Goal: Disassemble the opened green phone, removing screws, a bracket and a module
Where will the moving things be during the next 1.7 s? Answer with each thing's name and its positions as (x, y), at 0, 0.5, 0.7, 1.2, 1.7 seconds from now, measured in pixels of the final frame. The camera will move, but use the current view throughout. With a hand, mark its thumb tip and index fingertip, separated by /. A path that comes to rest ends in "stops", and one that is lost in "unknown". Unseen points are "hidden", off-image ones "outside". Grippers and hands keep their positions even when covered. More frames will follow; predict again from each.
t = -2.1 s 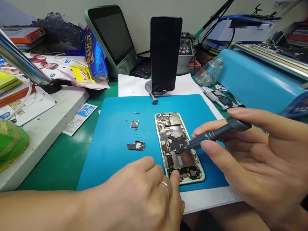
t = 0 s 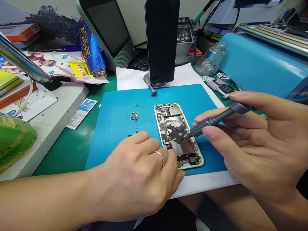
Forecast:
dark gray precision screwdriver: (215, 120) (215, 121) (216, 120) (217, 121) (187, 136)
left hand: (184, 166)/(177, 154) (185, 167)/(175, 156) (185, 167)/(175, 156) (184, 167)/(175, 156) (184, 172)/(174, 160)
right hand: (201, 130)/(228, 87) (202, 130)/(232, 87) (201, 130)/(227, 87) (200, 129)/(227, 89) (191, 141)/(189, 139)

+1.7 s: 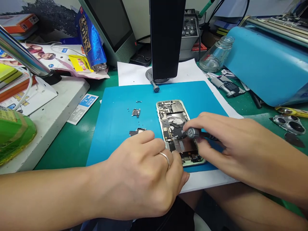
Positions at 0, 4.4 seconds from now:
dark gray precision screwdriver: (191, 133) (253, 133)
left hand: (187, 169)/(177, 157) (186, 122)/(186, 136)
right hand: (195, 139)/(192, 136) (266, 139)/(245, 119)

